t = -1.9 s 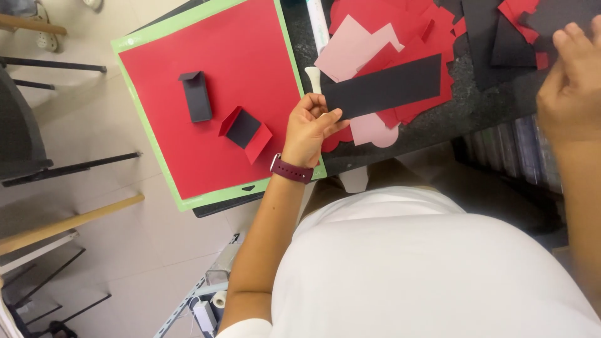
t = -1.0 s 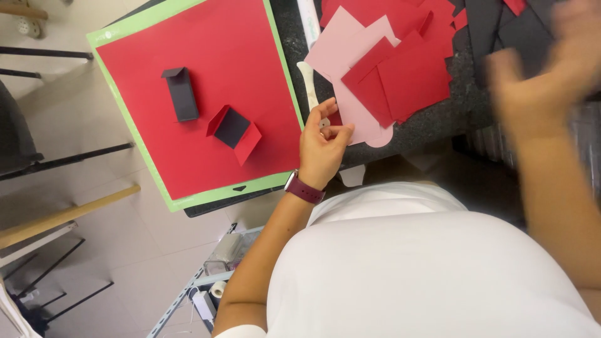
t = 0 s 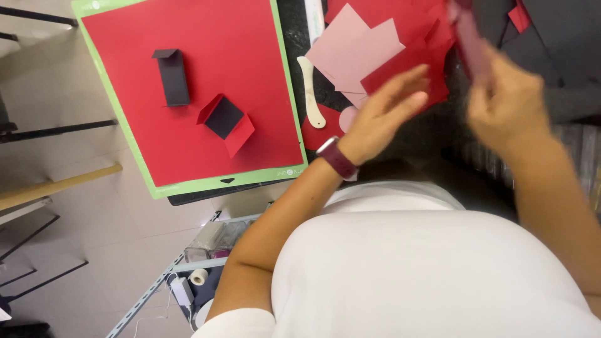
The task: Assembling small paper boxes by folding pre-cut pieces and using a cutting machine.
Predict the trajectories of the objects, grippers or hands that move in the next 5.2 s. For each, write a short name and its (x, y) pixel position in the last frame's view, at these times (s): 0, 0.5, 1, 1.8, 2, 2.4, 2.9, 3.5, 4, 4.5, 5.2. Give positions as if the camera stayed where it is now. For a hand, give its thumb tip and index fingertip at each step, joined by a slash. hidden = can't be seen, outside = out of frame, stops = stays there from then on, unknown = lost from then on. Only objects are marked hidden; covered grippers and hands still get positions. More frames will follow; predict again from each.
small red box template: hidden hidden hidden hidden hidden hidden (455, 39) (464, 27) (501, 18) (431, 81) (396, 101)
pink rectangular sheet with red pieces: (469, 39) (513, 29) (567, 18) hidden hidden hidden hidden hidden hidden hidden hidden
bunch of red and pink sheets: (377, 61) (377, 61) (415, 53) (572, 38) (563, 31) (561, 36) (590, 27) stops
small pink paper square: hidden hidden hidden (343, 67) (315, 90) stops
left hand: (417, 96)/(422, 68) (342, 91)/(317, 72) (388, 82)/(384, 82) (380, 61)/(376, 35) (368, 88)/(414, 18) (377, 88)/(411, 22) (387, 81)/(397, 33) (387, 80)/(395, 24) (399, 63)/(398, 6) (421, 95)/(454, 80) (378, 107)/(386, 97)

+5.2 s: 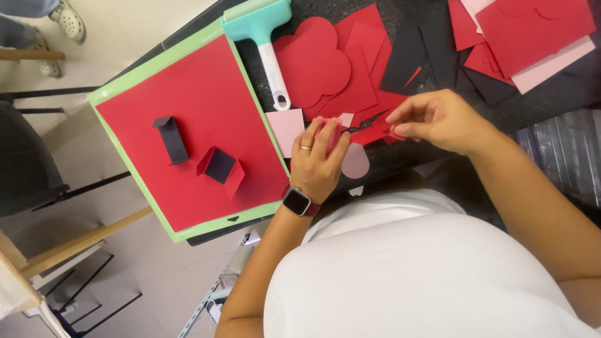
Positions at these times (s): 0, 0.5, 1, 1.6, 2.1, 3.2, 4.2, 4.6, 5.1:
small red box template: (362, 133) (349, 130) (342, 129) (347, 145) (350, 143) (352, 159) (353, 163) (350, 172) (341, 164)
tiny red paper scrap: (395, 132) (435, 104) (435, 110) stops
left hand: (344, 144)/(349, 133) (328, 137)/(331, 153) (333, 143)/(343, 144) (351, 147)/(352, 146) (354, 143)/(354, 139) (351, 158)/(346, 148) (348, 152)/(355, 145) (351, 156)/(349, 160) (344, 160)/(337, 138)
right hand: (394, 133)/(390, 120) (431, 96)/(425, 90) (356, 141)/(361, 135) (365, 147)/(366, 151) (368, 144)/(368, 149) (352, 147)/(355, 142) (352, 146)/(355, 148) (394, 117)/(383, 119) (345, 152)/(342, 139)

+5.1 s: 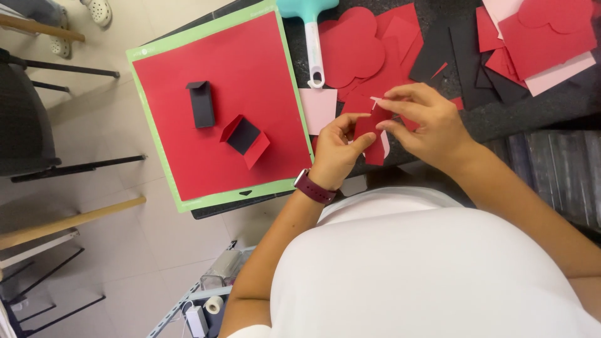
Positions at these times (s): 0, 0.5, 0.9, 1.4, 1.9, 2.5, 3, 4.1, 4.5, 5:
red and black folded box cover: (245, 138) (245, 138) (245, 138) (245, 138) (245, 138) (245, 138) (245, 138) (258, 86) (257, 81) (257, 81)
small red box template: (372, 135) (364, 144) (362, 147) (359, 145) (349, 143) (327, 147) (298, 170) (234, 154) (245, 140) (248, 145)
left hand: (373, 134)/(369, 114) (369, 141)/(365, 130) (367, 142)/(361, 132) (366, 141)/(357, 131) (352, 140)/(349, 138) (332, 146)/(330, 144) (302, 167)/(295, 158) (231, 155)/(230, 143) (249, 144)/(243, 130) (247, 144)/(247, 142)
right hand: (380, 121)/(380, 107) (367, 136)/(368, 119) (366, 139)/(364, 126) (367, 135)/(365, 128) (359, 130)/(358, 131) (337, 138)/(336, 138) (310, 158)/(308, 159) (258, 63)/(254, 56) (272, 152)/(258, 146) (267, 147)/(252, 139)

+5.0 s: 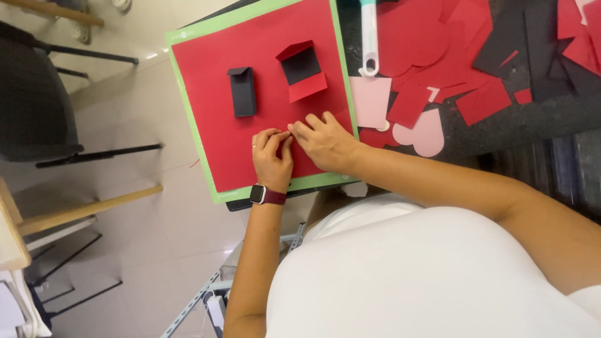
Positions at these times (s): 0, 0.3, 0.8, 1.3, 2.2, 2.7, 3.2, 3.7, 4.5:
cream bone folder: (383, 126) (397, 122) (423, 115) (454, 106) (301, 147) (295, 153) (319, 133) (328, 146) (328, 146)
small red box template: (290, 137) (287, 142) (286, 145) (285, 143) (284, 143) (290, 143) (290, 139) (278, 139) (299, 158)
left hand: (289, 136)/(289, 134) (289, 136)/(286, 138) (288, 141)/(284, 143) (282, 141)/(284, 139) (283, 139)/(281, 135) (286, 139)/(284, 134) (290, 154)/(274, 124) (275, 156)/(250, 142) (294, 161)/(295, 153)
right hand: (311, 140)/(295, 130) (345, 136)/(342, 132) (394, 114)/(390, 104) (470, 122)/(469, 95) (314, 149)/(300, 136) (321, 156)/(305, 142) (341, 129)/(329, 121) (297, 142)/(296, 128) (301, 160)/(298, 135)

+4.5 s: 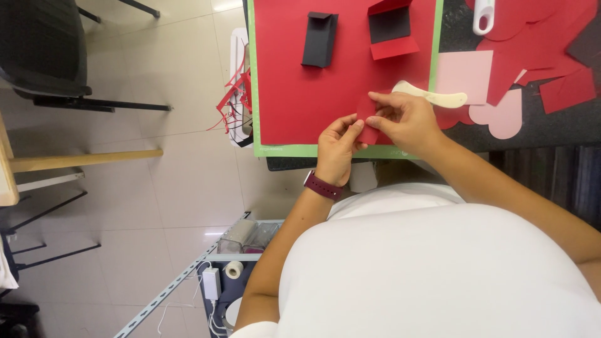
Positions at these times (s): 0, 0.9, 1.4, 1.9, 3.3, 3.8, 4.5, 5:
cream bone folder: (429, 96) (429, 96) (429, 96) (429, 96) (411, 89) (378, 103) (452, 78) (471, 87)
left hand: (361, 121)/(361, 114) (364, 122)/(362, 113) (367, 123)/(364, 114) (370, 123)/(361, 108) (364, 113)/(365, 104) (365, 109)/(363, 104) (347, 121)/(362, 101) (359, 123)/(364, 107)
right hand: (369, 122)/(371, 93) (370, 115)/(369, 101) (370, 117)/(369, 106) (373, 118)/(371, 110) (414, 102)/(403, 86) (386, 112)/(382, 108) (450, 86)/(445, 70) (369, 118)/(365, 105)

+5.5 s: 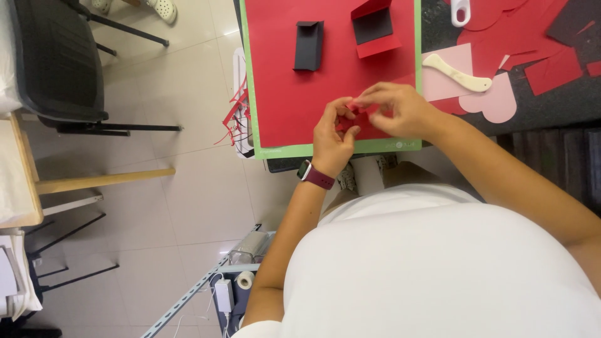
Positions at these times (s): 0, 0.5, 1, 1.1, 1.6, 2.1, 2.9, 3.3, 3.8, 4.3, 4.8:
small red box template: (353, 113) (370, 118) (363, 108) (366, 109) (376, 116) (368, 120) (364, 111) (366, 111) stops
left hand: (356, 125)/(350, 100) (371, 132)/(376, 107) (360, 110)/(362, 107) (359, 110)/(362, 106) (373, 125)/(368, 121) (374, 127)/(360, 123) (363, 115)/(357, 119) (362, 112)/(356, 115) (363, 116)/(362, 107) (377, 113)/(372, 102) (372, 104)/(373, 100)
right hand: (367, 117)/(356, 103) (373, 92)/(364, 87) (379, 119)/(369, 109) (381, 112)/(381, 111) (386, 116)/(383, 107) (376, 116)/(382, 113) (371, 109)/(379, 107) (373, 108)/(380, 106) (375, 112)/(372, 105) (379, 113)/(382, 107) (383, 110)/(381, 107)

